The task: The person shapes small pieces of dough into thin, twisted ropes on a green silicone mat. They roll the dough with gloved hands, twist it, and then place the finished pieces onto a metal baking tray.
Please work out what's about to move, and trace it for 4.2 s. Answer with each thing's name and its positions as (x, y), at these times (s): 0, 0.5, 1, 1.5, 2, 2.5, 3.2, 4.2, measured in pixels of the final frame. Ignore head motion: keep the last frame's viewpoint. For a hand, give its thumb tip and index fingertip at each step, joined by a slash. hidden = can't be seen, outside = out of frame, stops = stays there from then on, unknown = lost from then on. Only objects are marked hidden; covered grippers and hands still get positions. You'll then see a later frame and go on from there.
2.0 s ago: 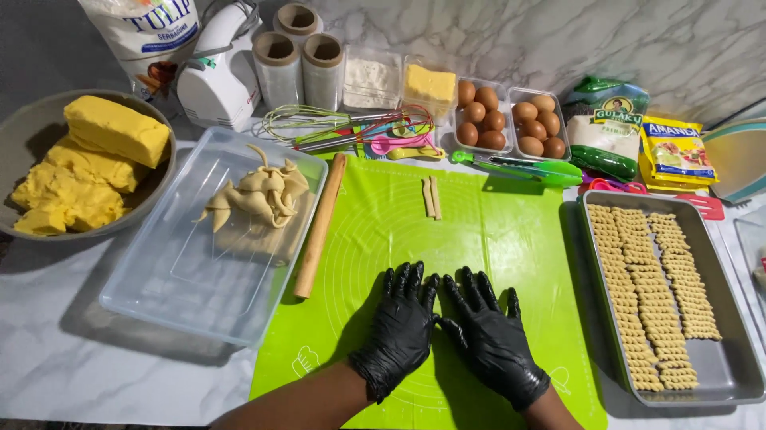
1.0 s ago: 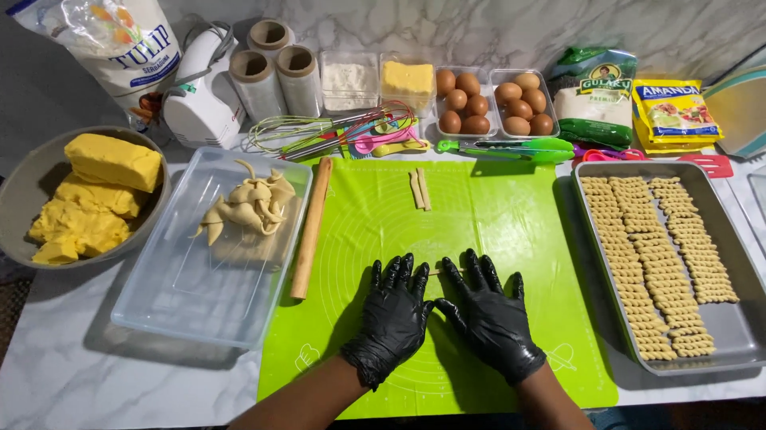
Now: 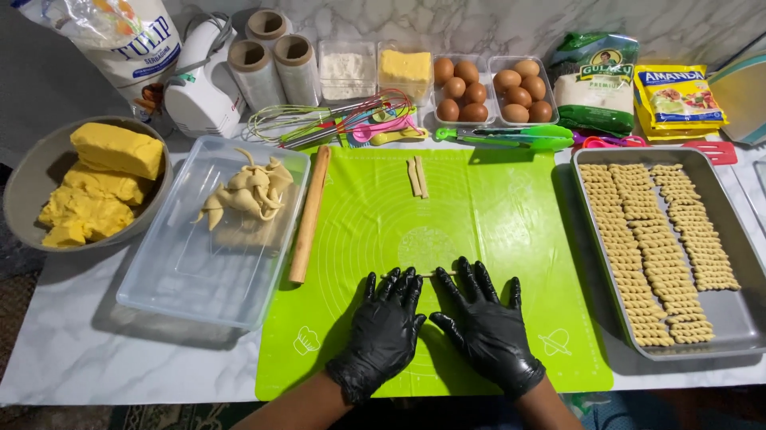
thin dough rope: (429, 275) (440, 272) (443, 271) (447, 269) (446, 270) (444, 271) (429, 271) (433, 274)
left hand: (422, 315)/(419, 276) (426, 307)/(429, 263) (438, 309)/(443, 269) (440, 301)/(442, 264) (435, 314)/(438, 273) (438, 298)/(438, 262) (419, 293)/(406, 253) (427, 311)/(415, 268)
right hand: (433, 319)/(434, 272) (436, 305)/(447, 257) (443, 306)/(447, 262) (439, 306)/(448, 262) (437, 316)/(445, 267) (441, 303)/(446, 258) (440, 300)/(451, 256) (442, 309)/(447, 266)

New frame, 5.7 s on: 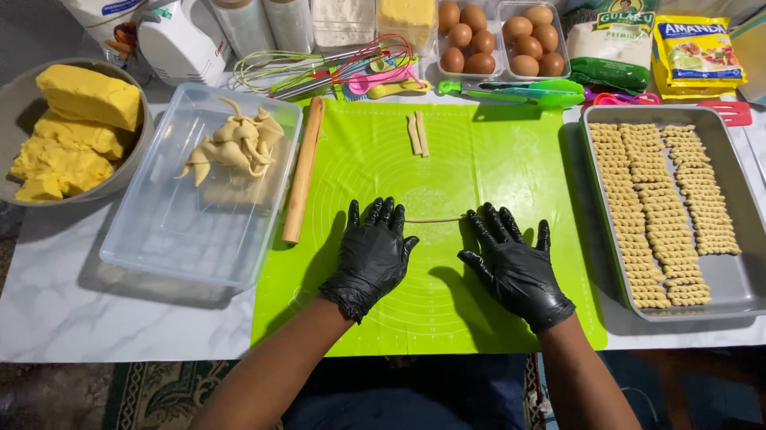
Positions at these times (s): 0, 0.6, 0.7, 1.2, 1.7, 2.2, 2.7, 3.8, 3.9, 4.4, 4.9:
thin dough rope: (433, 220) (437, 219) (437, 218) (442, 220) (442, 208) (440, 212) (440, 205) (433, 202) (434, 203) (439, 205) (442, 212)
left hand: (416, 238)/(402, 205) (406, 242)/(405, 208) (401, 253)/(406, 220) (411, 255)/(408, 220) (396, 219)/(410, 198) (409, 252)/(414, 230) (392, 242)/(409, 213) (389, 235)/(400, 219) (386, 233)/(399, 217) (388, 230)/(402, 212) (388, 239)/(402, 215)
right hand: (459, 256)/(467, 213) (462, 258)/(469, 217) (462, 249)/(468, 210) (467, 254)/(474, 216) (483, 228)/(470, 200) (460, 238)/(467, 196) (458, 241)/(468, 197) (442, 200)/(451, 162) (453, 195)/(457, 163) (486, 189)/(486, 184) (473, 226)/(481, 186)

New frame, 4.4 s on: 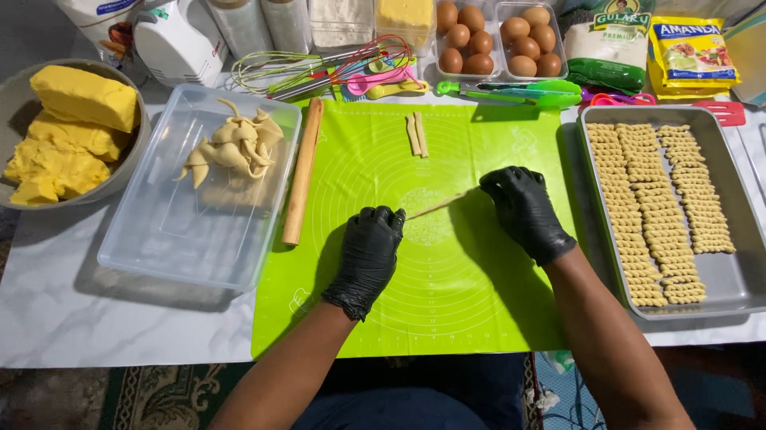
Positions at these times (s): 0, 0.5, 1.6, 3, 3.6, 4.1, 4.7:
thin dough rope: (438, 205) (441, 213) (435, 203) (437, 166) (433, 173) (433, 192) (429, 198)
left hand: (387, 231)/(401, 212) (388, 240)/(401, 216) (386, 240)/(400, 216) (380, 185)/(386, 178) (396, 170)/(403, 163) (425, 184)/(425, 158) (425, 169)/(428, 154)
right hand: (485, 189)/(485, 184) (472, 226)/(480, 187) (470, 187)/(472, 181) (485, 154)/(488, 145) (470, 160)/(469, 153) (442, 188)/(436, 176) (439, 195)/(438, 186)

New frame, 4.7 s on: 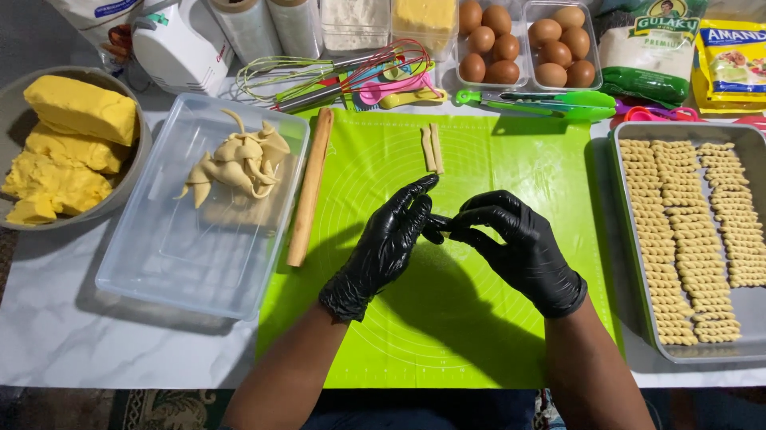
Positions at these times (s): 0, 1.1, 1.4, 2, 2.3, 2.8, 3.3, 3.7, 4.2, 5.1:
thin dough rope: (445, 233) (486, 210) (475, 207) (442, 215) (437, 217) (433, 216) (434, 215) (433, 215) (438, 213) (445, 214)
left hand: (442, 202)/(445, 182) (459, 227)/(461, 218) (450, 217)/(453, 206) (425, 212)/(411, 217) (419, 215)/(406, 216) (413, 217)/(411, 215) (416, 216)/(416, 210) (416, 220)/(415, 219) stops
right hand: (456, 228)/(455, 220) (508, 200)/(505, 190) (492, 213)/(496, 197) (460, 218)/(462, 213) (461, 225)/(457, 219) (458, 222)/(453, 213) (456, 222)/(453, 217) (456, 227)/(452, 218) (460, 219)/(455, 213) (471, 218)/(469, 210)

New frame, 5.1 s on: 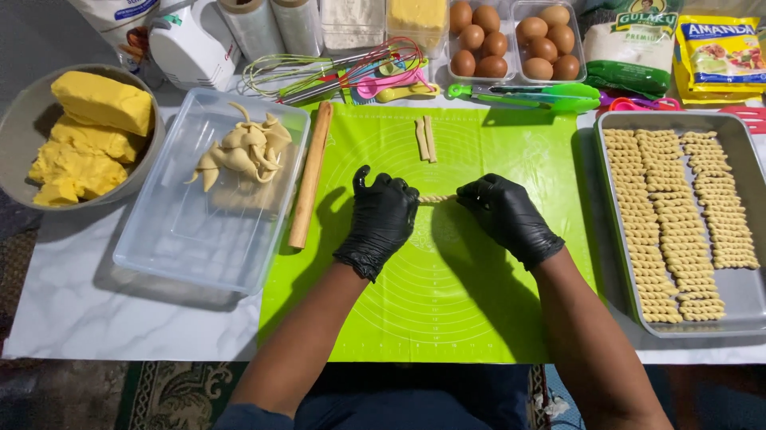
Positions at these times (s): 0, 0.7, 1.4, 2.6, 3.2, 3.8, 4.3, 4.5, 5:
thin dough rope: (437, 198) (669, 253) (751, 277) (742, 277) stops
pale dough strip: (423, 140) (423, 140) (423, 140) (423, 140) (427, 149) (436, 194) (434, 240) (432, 242) (428, 245)
left hand: (412, 202)/(407, 207) (632, 261)/(627, 269) (702, 275)/(711, 293) (428, 194)/(427, 191) (408, 185)/(400, 184) (426, 196)/(427, 181) (420, 248)/(426, 233) (428, 266)/(430, 231) (413, 270)/(421, 227)
right hand: (461, 202)/(459, 194) (698, 259)/(695, 249) outside (564, 201)/(558, 192) (421, 137)/(419, 129) (443, 188)/(448, 178) (461, 240)/(452, 221) (439, 276)/(430, 232) (426, 273)/(434, 231)

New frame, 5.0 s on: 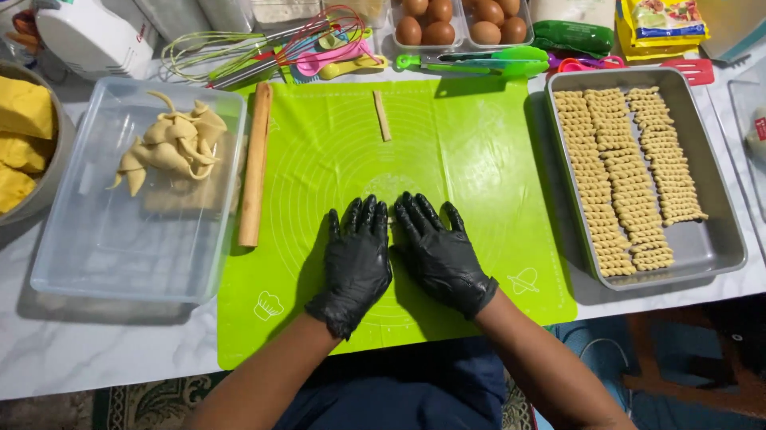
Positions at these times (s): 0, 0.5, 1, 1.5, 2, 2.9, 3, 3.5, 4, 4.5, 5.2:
pale dough strip: (391, 221) (392, 223) (395, 219) (399, 214) (401, 213) (387, 227) (385, 222) (408, 218) (403, 211) (403, 211) (403, 205)
left hand: (379, 248)/(383, 203) (369, 263)/(377, 211) (390, 259)/(399, 214) (384, 242)/(388, 203) (379, 236)/(379, 200) (369, 260)/(375, 220) (370, 254)/(376, 217) (399, 253)/(395, 215) (388, 236)/(382, 192) (383, 239)/(375, 193) (378, 242)/(367, 200)
right hand: (392, 250)/(396, 206) (399, 264)/(405, 216) (407, 261)/(403, 218) (406, 249)/(409, 205) (415, 240)/(420, 199) (399, 269)/(400, 225) (393, 251)/(395, 210) (416, 260)/(422, 209) (413, 244)/(425, 196) (424, 244)/(431, 199) (431, 250)/(443, 197)

